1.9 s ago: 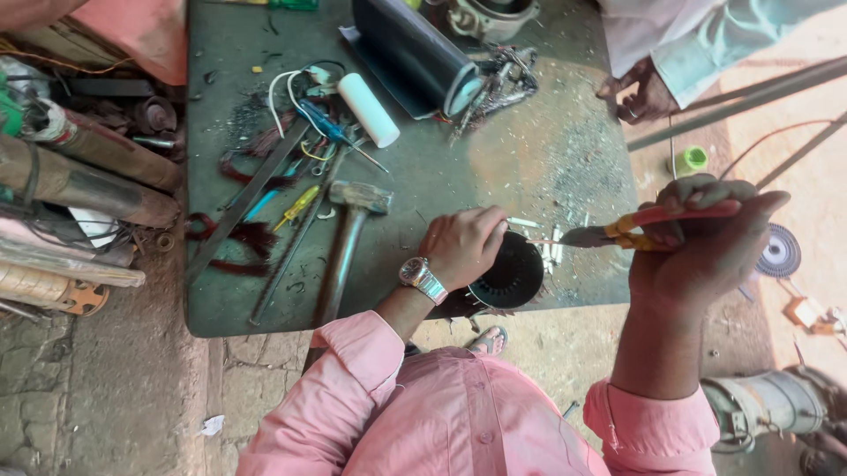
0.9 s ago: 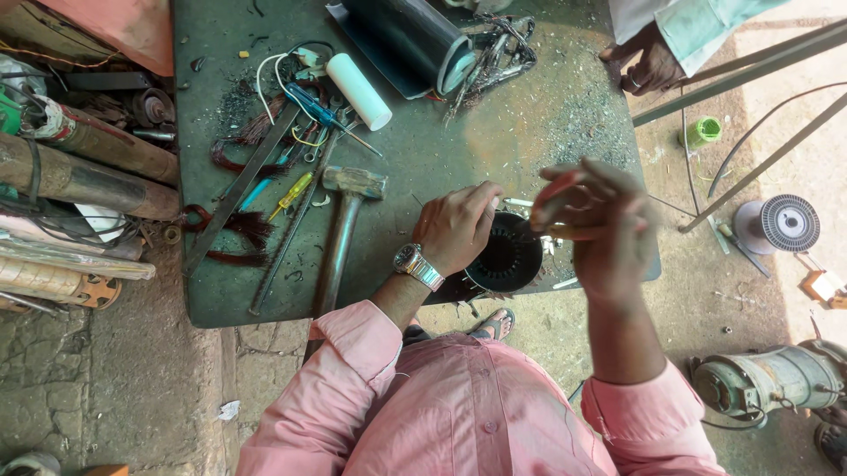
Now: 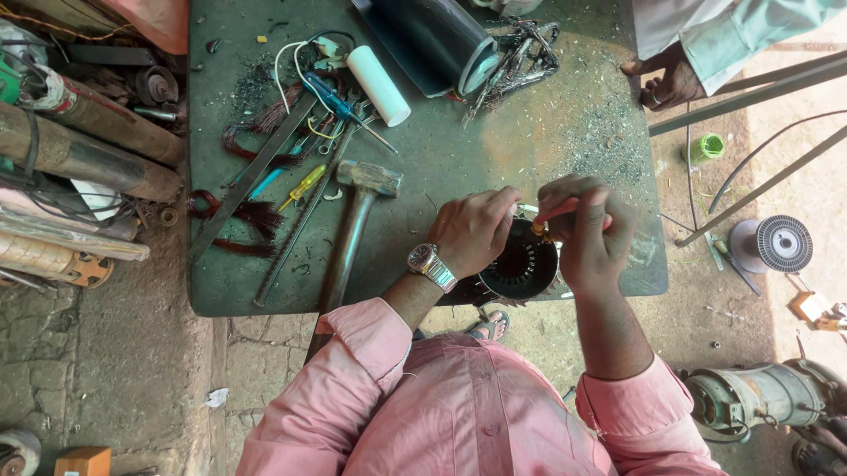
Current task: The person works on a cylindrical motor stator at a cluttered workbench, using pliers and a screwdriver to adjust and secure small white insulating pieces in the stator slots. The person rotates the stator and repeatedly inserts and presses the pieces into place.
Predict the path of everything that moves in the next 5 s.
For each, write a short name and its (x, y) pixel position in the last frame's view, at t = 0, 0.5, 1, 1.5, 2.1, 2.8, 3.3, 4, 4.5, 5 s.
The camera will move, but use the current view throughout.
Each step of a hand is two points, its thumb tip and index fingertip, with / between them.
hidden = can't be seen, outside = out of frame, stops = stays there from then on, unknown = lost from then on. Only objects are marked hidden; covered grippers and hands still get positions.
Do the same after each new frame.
finned cylindrical motor stator: (517, 262) (518, 259) (518, 265) (518, 263) (518, 263) (517, 263) (518, 261) (513, 256) (499, 250) (503, 252)
red and yellow handled pliers: (545, 222) (603, 213) (558, 225) (549, 231) (574, 237) (650, 233) (645, 229) (592, 262) (520, 260) (517, 250)
left hand: (510, 206)/(515, 196) (508, 209)/(514, 197) (510, 209)/(517, 200) (510, 209)/(515, 199) (513, 210)/(517, 200) (511, 210)/(517, 200) (507, 209)/(514, 200) (488, 217)/(483, 206) (469, 222)/(469, 218) (469, 222)/(471, 217)
right hand: (604, 190)/(555, 201) (744, 178)/(653, 194) (625, 195)/(575, 177) (601, 205)/(556, 205) (621, 196)/(620, 205) (783, 212)/(747, 236) (780, 244)/(731, 198) (736, 272)/(693, 221) (581, 248)/(537, 207) (578, 227)/(528, 209)

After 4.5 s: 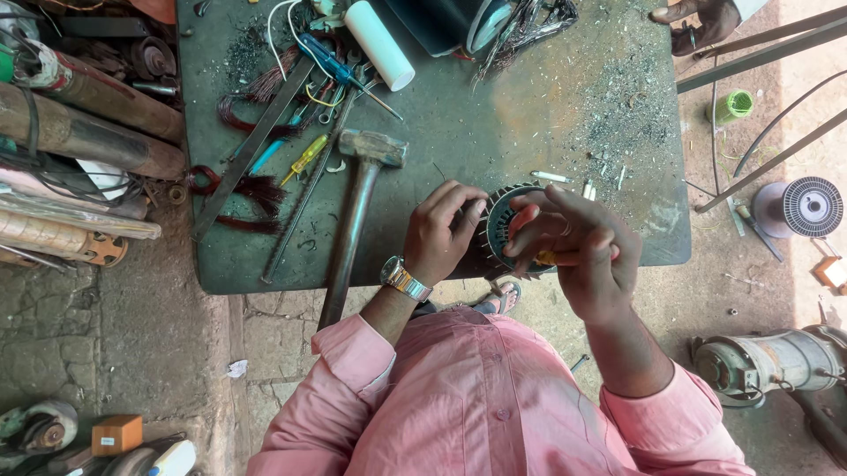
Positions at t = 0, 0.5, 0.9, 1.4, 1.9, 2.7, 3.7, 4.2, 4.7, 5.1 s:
finned cylindrical motor stator: (513, 231) (518, 234) (523, 231) (519, 234) (519, 232) (517, 234) (517, 233) (566, 229) (554, 233) (530, 223)
red and yellow handled pliers: (536, 249) (534, 236) (546, 239) (536, 242) (534, 234) (529, 230) (538, 227) (580, 231) (575, 247) (676, 238)
left hand: (481, 202)/(480, 198) (481, 202)/(483, 196) (479, 200)/(484, 193) (477, 201)/(485, 195) (477, 201)/(484, 195) (477, 201)/(485, 195) (478, 201)/(485, 195) (501, 198)/(507, 188) (515, 227)/(502, 211) (495, 197)/(498, 188)
right hand: (606, 237)/(556, 189) (603, 211)/(545, 189) (611, 215)/(570, 225) (624, 209)/(560, 169) (605, 199)/(553, 192) (603, 201)/(565, 158) (619, 192)/(582, 158) (554, 198)/(575, 181) (559, 236)/(574, 227) (685, 230)/(685, 184)

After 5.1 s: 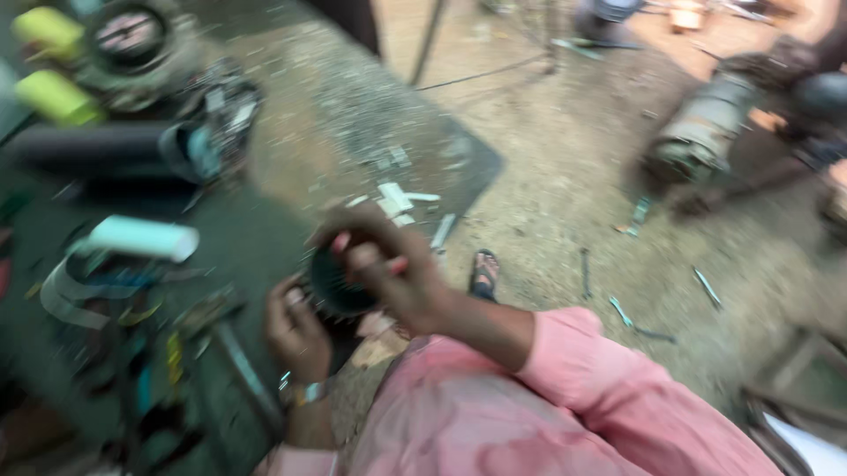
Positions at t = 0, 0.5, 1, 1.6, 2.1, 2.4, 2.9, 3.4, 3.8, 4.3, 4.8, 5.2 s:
finned cylindrical motor stator: (344, 278) (322, 293) (313, 305) (320, 285) (321, 303) (319, 303) (322, 304) (324, 304) (324, 306) (330, 305) (329, 307) (323, 300)
red and yellow handled pliers: (364, 255) (295, 304) (262, 341) (267, 346) (293, 322) (306, 303) (273, 330) (309, 308) (290, 318) (325, 308) (328, 301) (293, 302)
left hand: (293, 292)/(297, 278) (266, 305)/(273, 293) (264, 275)/(259, 264) (275, 275)/(258, 261) (271, 276)/(260, 262) (271, 276)/(259, 262) (271, 276)/(263, 262) (271, 279)/(261, 265) (266, 279)/(257, 266) (275, 280)/(269, 266) (271, 279)/(266, 265) (268, 278)/(264, 264)
right hand: (356, 250)/(337, 214) (338, 253)/(295, 215) (289, 294)/(250, 291) (290, 379)/(247, 353) (294, 316)/(293, 328) (289, 320)/(296, 311) (287, 316)/(264, 297) (310, 296)/(302, 289) (302, 305)/(274, 289) (322, 288)/(325, 296) (335, 268)/(320, 266) (333, 284)/(288, 236)

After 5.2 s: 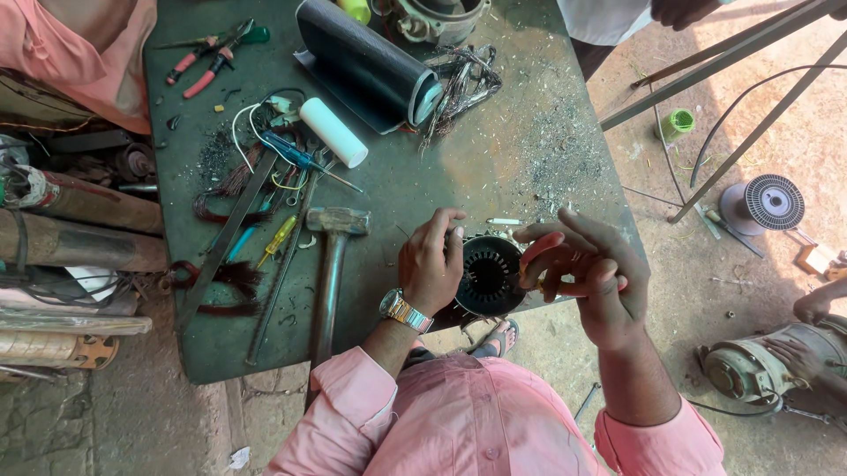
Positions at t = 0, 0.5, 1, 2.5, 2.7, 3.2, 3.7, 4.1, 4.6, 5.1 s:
red and yellow handled pliers: (540, 264) (540, 267) (515, 272) (529, 250) (514, 255) (517, 258) (522, 262) (520, 197) (525, 202) (525, 204)
left hand: (457, 229)/(461, 217) (458, 231)/(461, 217) (456, 230)/(460, 216) (453, 226)/(461, 215) (452, 226)/(460, 214) (449, 226)/(456, 215) (451, 231)/(455, 220) (456, 236)/(457, 225) (458, 234)/(460, 224) (337, 188)/(347, 173)
right hand: (610, 275)/(569, 214) (619, 272)/(591, 248) (597, 242)/(559, 232) (561, 236)/(562, 229) (527, 238)/(530, 237) (546, 222)/(541, 223) (578, 242)/(561, 239) (555, 199)/(545, 189) (553, 223)/(546, 209) (597, 275)/(593, 263)

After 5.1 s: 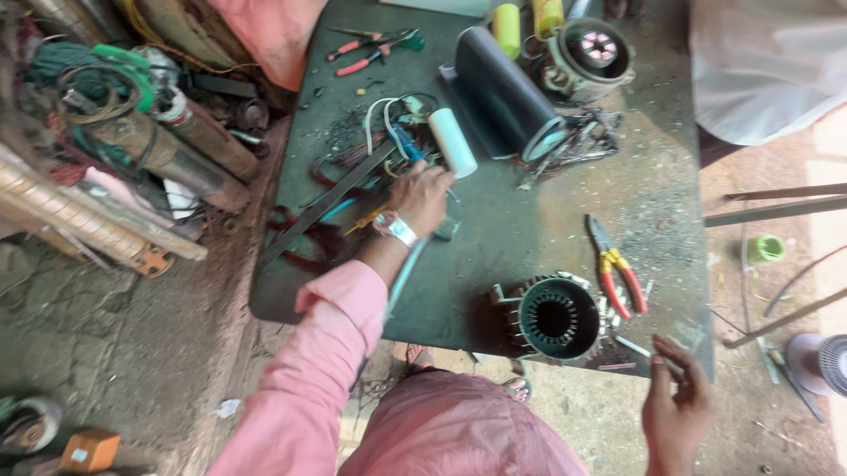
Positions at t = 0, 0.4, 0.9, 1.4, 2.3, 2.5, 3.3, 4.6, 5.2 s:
finned cylindrical motor stator: (556, 317) (556, 317) (556, 317) (556, 317) (570, 322) (572, 325) (576, 335) (581, 341) (586, 344)
blue handled screwdriver: (414, 153) (399, 163) (424, 179) stops
left hand: (436, 192)/(450, 183) (440, 196)/(443, 195) (472, 248)/(482, 231) (518, 343)/(498, 252) (523, 384)/(518, 290) (519, 382)/(534, 298) (529, 388)/(550, 307) (510, 372)/(533, 294) (518, 374)/(555, 291)
right hand: (659, 356)/(658, 344) (653, 363)/(653, 352) (645, 353)/(645, 340) (649, 337)/(662, 321) (592, 347)/(611, 335) (557, 330)/(605, 286) (588, 331)/(600, 297) (618, 365)/(630, 331) (636, 354)/(636, 320)

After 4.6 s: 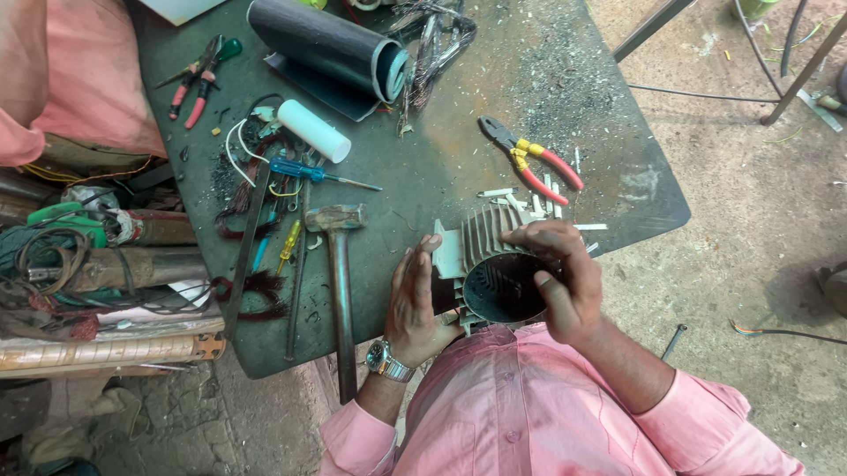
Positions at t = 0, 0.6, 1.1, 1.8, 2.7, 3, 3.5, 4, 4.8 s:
finned cylindrical motor stator: (496, 268) (507, 266) (493, 286) (489, 251) (515, 227) (500, 227) (491, 229) (498, 228) (503, 228)
left hand: (473, 315)/(423, 253) (474, 316)/(437, 241) (489, 351)/(433, 250) (511, 298)/(584, 189) (475, 227)/(456, 164) (502, 284)/(450, 183) (480, 268)/(438, 205) (468, 246)/(463, 235) (472, 245)/(463, 239)
right hand: (542, 273)/(533, 236) (568, 244)/(555, 208) (564, 244)/(544, 212) (714, 234)/(707, 204) (580, 278)/(581, 245) (558, 270)/(565, 233) (562, 242)/(560, 215) (569, 243)/(566, 214) (570, 245)/(566, 214)

